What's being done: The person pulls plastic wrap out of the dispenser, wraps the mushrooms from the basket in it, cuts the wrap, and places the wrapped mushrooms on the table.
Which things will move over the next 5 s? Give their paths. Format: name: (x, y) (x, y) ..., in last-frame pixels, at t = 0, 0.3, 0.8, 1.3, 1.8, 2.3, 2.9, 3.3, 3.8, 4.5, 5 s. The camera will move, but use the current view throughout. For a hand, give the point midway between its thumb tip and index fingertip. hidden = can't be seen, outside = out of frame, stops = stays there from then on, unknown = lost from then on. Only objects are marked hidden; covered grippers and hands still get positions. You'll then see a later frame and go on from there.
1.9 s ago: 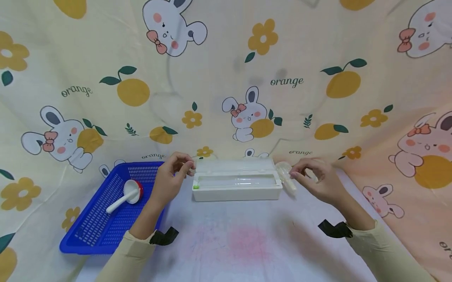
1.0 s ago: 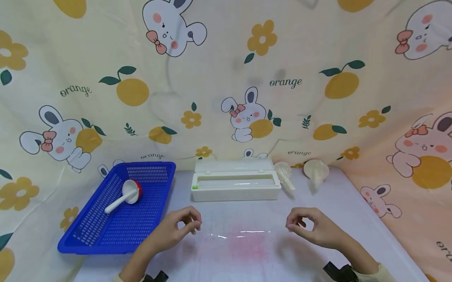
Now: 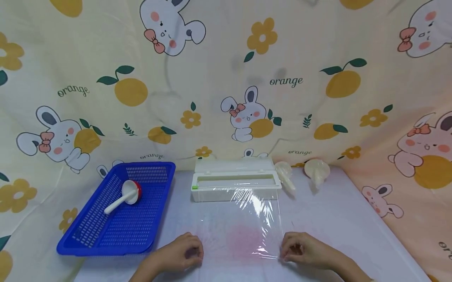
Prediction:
left hand: (205, 261) (207, 261) (206, 262) (204, 264) (205, 261) (205, 250) (178, 207) (154, 193) (132, 191) (125, 201) (126, 202)

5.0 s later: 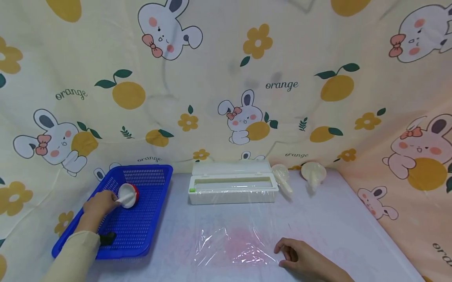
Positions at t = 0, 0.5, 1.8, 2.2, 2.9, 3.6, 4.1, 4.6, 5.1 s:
red-capped toy mushroom: (126, 197) (136, 186) (209, 195) (228, 209) (243, 228) stops
left hand: (122, 205) (132, 194) (202, 202) (220, 214) (236, 230) (235, 232) (221, 229) (203, 263) (202, 260)

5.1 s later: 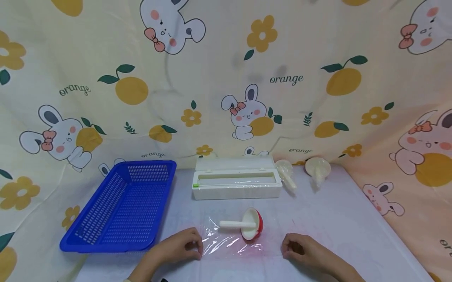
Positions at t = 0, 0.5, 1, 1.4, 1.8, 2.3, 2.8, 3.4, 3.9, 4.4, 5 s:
red-capped toy mushroom: (247, 225) (247, 225) (247, 225) (247, 225) (247, 220) (245, 221) (245, 222) (245, 218) (244, 215) (243, 209) (245, 189)
clear plastic wrap sheet: (242, 232) (241, 224) (240, 217) (240, 215) (239, 215) (238, 216) (238, 217) (237, 215) (236, 213) (235, 210) (236, 193)
left hand: (205, 255) (207, 230) (215, 209) (227, 206) (234, 219) (236, 220) (234, 219) (231, 212) (231, 222) (229, 215) (227, 194)
right hand: (287, 252) (287, 237) (275, 220) (268, 212) (265, 210) (261, 208) (259, 212) (255, 219) (253, 214) (253, 208) (255, 190)

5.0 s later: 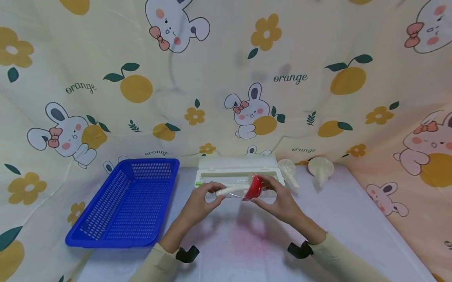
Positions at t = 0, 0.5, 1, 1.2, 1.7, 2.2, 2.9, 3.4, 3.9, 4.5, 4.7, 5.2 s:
red-capped toy mushroom: (248, 188) (250, 172) (251, 158) (251, 155) (254, 146) (255, 141) (254, 168) (252, 202) (250, 221) (247, 216) stops
clear plastic wrap sheet: (239, 191) (240, 176) (241, 166) (241, 163) (242, 157) (243, 152) (241, 174) (240, 200) (239, 212) stops
left hand: (230, 193) (230, 176) (231, 162) (231, 159) (231, 151) (231, 145) (230, 175) (231, 208) (233, 227) (233, 219) stops
right hand: (258, 188) (260, 172) (262, 158) (263, 155) (265, 147) (266, 142) (266, 168) (262, 199) (261, 220) (260, 215) (260, 208) (257, 214)

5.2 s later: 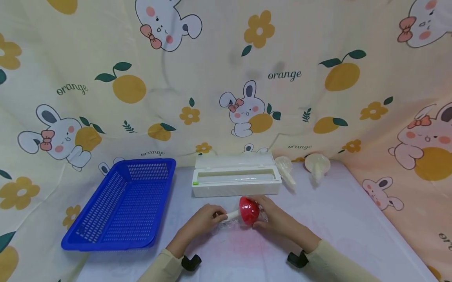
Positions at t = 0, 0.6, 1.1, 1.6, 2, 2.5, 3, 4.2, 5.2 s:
red-capped toy mushroom: (244, 211) (243, 207) (243, 206) (246, 197) (247, 186) (246, 173) (246, 164) (246, 207) (244, 206)
clear plastic wrap sheet: (236, 212) (234, 210) (234, 207) (236, 197) (237, 186) (236, 175) (236, 167) (237, 204) (236, 207)
left hand: (232, 217) (228, 214) (227, 209) (227, 197) (226, 186) (226, 173) (223, 165) (229, 205) (229, 204)
right hand: (254, 212) (253, 208) (254, 206) (257, 198) (257, 187) (258, 174) (257, 165) (257, 206) (260, 197)

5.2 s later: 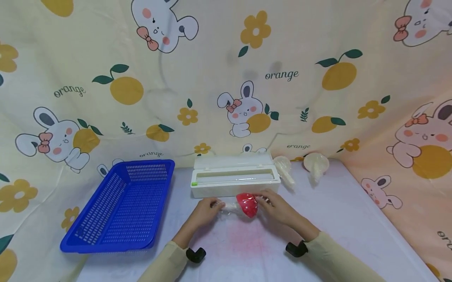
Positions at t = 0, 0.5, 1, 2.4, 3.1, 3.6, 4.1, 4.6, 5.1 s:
left hand: (228, 204) (227, 204) (223, 205) (201, 181) stops
right hand: (258, 197) (253, 203) (250, 205) (234, 180) (232, 176) (222, 176) (214, 177) (208, 179) (203, 181)

